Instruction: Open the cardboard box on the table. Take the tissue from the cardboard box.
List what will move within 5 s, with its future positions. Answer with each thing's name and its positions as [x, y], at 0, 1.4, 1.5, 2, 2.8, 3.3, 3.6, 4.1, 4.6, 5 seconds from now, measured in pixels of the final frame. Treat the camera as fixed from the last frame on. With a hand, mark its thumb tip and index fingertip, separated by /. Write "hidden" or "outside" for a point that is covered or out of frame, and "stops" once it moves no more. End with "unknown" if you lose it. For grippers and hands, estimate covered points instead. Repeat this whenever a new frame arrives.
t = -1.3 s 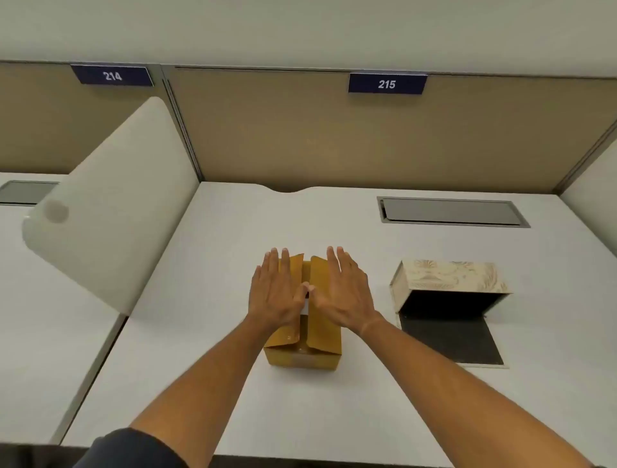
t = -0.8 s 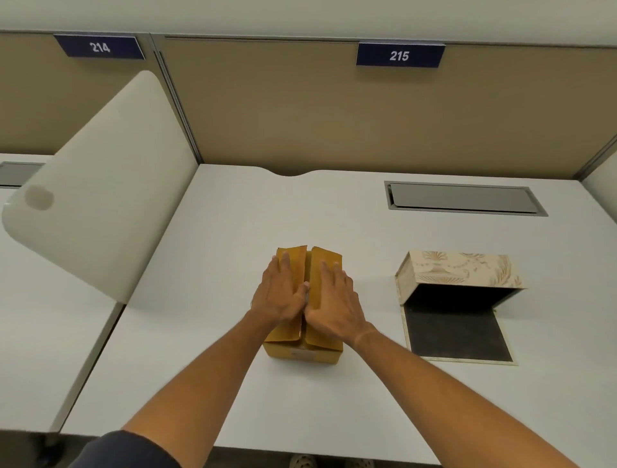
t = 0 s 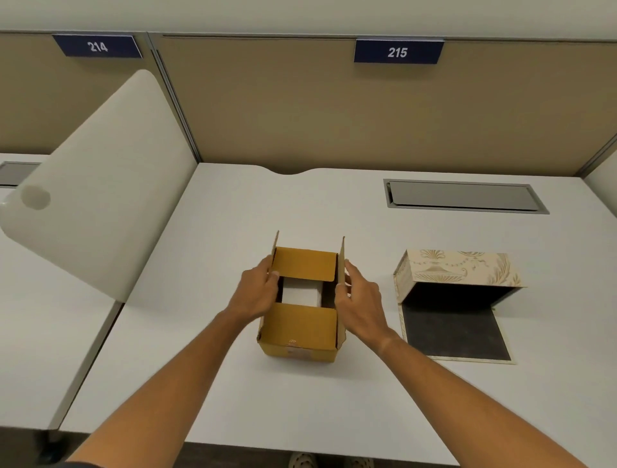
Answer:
left hand: [274, 268]/[277, 260] [264, 285]/[269, 266] [280, 299]/[287, 277] [299, 312]/[294, 305] [304, 390]/[305, 357] [303, 379]/[304, 353] [313, 368]/[302, 338] [284, 309]/[266, 273] [272, 302]/[259, 269] [273, 302]/[258, 270]
right hand: [341, 281]/[340, 261] [333, 258]/[332, 246] [315, 269]/[314, 254] [314, 267]/[315, 272] [316, 242]/[322, 250] [307, 247]/[317, 257] [317, 245]/[313, 241] [289, 275]/[317, 274] [288, 278]/[313, 282] [284, 272]/[308, 280]

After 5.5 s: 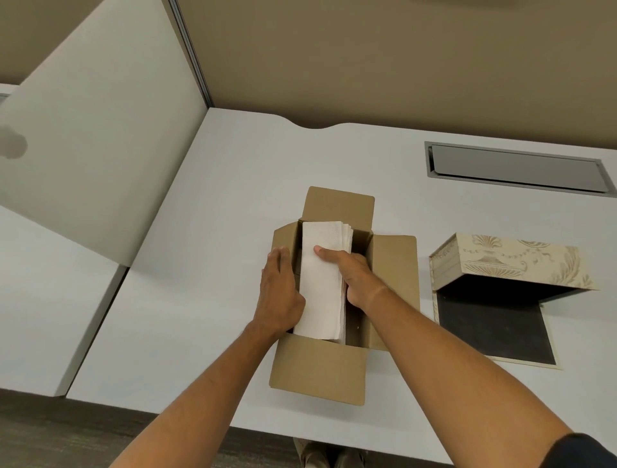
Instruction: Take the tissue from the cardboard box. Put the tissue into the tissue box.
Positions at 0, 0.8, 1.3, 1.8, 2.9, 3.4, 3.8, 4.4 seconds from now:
stack of white tissues: [323, 281] [390, 248] [461, 297] [541, 324] outside outside outside outside
left hand: [294, 284]/[285, 247] [323, 255]/[304, 226] [354, 247]/[383, 263] [451, 290]/[427, 270] [523, 310]/[512, 302] [589, 378]/[532, 341] [567, 292]/[566, 299] [551, 295]/[574, 304]
right hand: [310, 249]/[323, 250] [397, 193]/[389, 194] [480, 234]/[464, 242] [546, 273]/[521, 271] outside/[604, 308] [616, 310]/[586, 290] [583, 310]/[568, 284] [577, 303]/[550, 282]

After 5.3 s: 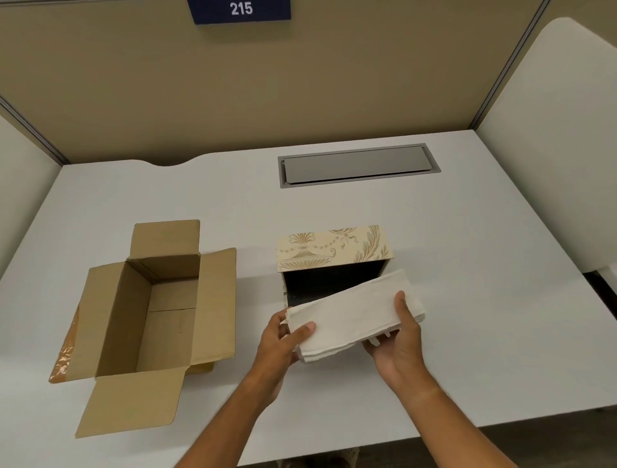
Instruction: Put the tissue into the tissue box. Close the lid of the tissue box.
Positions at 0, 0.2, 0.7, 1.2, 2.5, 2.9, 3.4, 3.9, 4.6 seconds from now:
stack of white tissues: [354, 315] [345, 318] [341, 306] stops
left hand: [313, 326]/[301, 311] [304, 319]/[301, 308] [301, 304]/[299, 301] [300, 298]/[297, 296] [287, 286]/[289, 298] [293, 292]/[277, 291] [302, 305]/[291, 287] [280, 251]/[286, 263] [284, 271]/[278, 274]
right hand: [391, 294]/[381, 295] [389, 305]/[385, 303] [377, 300]/[375, 299] [374, 292]/[374, 293] [373, 269]/[386, 281] [375, 275]/[394, 268] [374, 232]/[385, 219] [369, 240]/[378, 249] [374, 255]/[383, 257]

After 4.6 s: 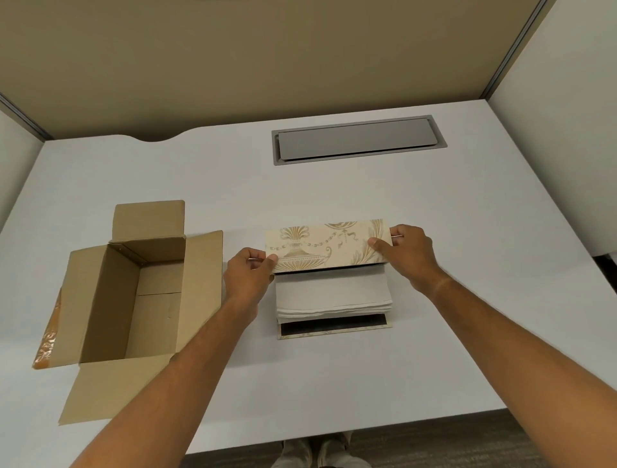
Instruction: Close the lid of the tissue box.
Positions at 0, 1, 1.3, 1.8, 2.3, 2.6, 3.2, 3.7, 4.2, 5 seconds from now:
stack of white tissues: [334, 292] [334, 292] [334, 293] [335, 292] [334, 293] [334, 295] [334, 295] [334, 296] [335, 299] [336, 312]
cream patterned tissue box: [329, 257] [328, 256] [328, 254] [328, 254] [328, 258] [329, 260] [330, 261] [330, 261] [331, 267] [334, 279]
left hand: [274, 256]/[267, 258] [293, 304]/[267, 296] [286, 289]/[280, 290] [284, 291]/[287, 294] [284, 291]/[290, 297] [284, 291]/[291, 304] [332, 342]/[314, 301] [354, 345]/[337, 301] [361, 339]/[339, 297] [360, 349]/[338, 312]
right hand: [370, 238]/[379, 240] [368, 232]/[380, 236] [368, 231]/[379, 233] [368, 232]/[380, 236] [370, 238]/[381, 239] [371, 245]/[383, 246] [371, 245]/[384, 245] [372, 245]/[385, 245] [374, 253]/[387, 252] [384, 287]/[397, 291]

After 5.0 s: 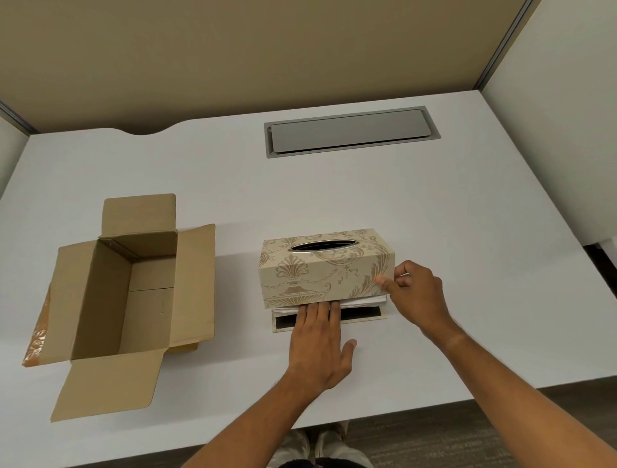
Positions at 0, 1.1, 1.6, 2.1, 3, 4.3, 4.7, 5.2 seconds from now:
stack of white tissues: [330, 304] [337, 304] [326, 277] stops
left hand: [354, 341]/[332, 304] [322, 330]/[319, 305] [274, 272]/[270, 278] [279, 265]/[261, 282] [316, 261]/[321, 240] [320, 279]/[323, 257] [320, 291]/[323, 266] [322, 307]/[324, 283]
right hand: [377, 278]/[391, 282] [378, 279]/[388, 280] [379, 284]/[388, 288] [379, 281]/[388, 283] [328, 353]/[326, 316] [321, 356]/[325, 315] [328, 356]/[329, 316] [374, 295]/[390, 268]

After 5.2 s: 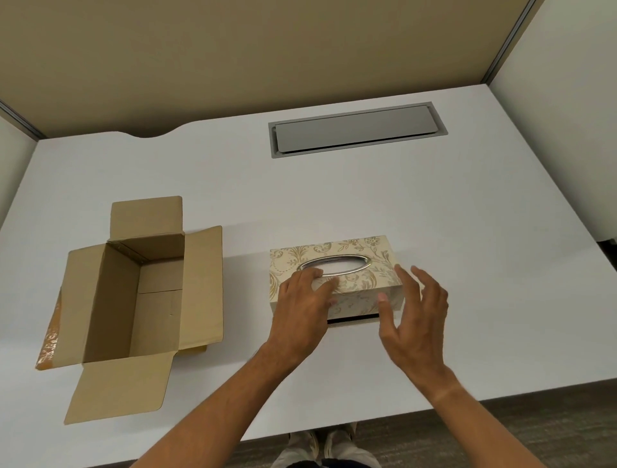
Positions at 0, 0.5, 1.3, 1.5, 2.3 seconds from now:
left hand: [331, 308]/[332, 284] [331, 311]/[285, 260] [324, 314]/[286, 270] [324, 314]/[286, 271] [322, 298]/[285, 255]
right hand: [383, 295]/[399, 268] [363, 292]/[380, 255] [360, 305]/[380, 264] [360, 305]/[381, 264] [361, 287]/[381, 252]

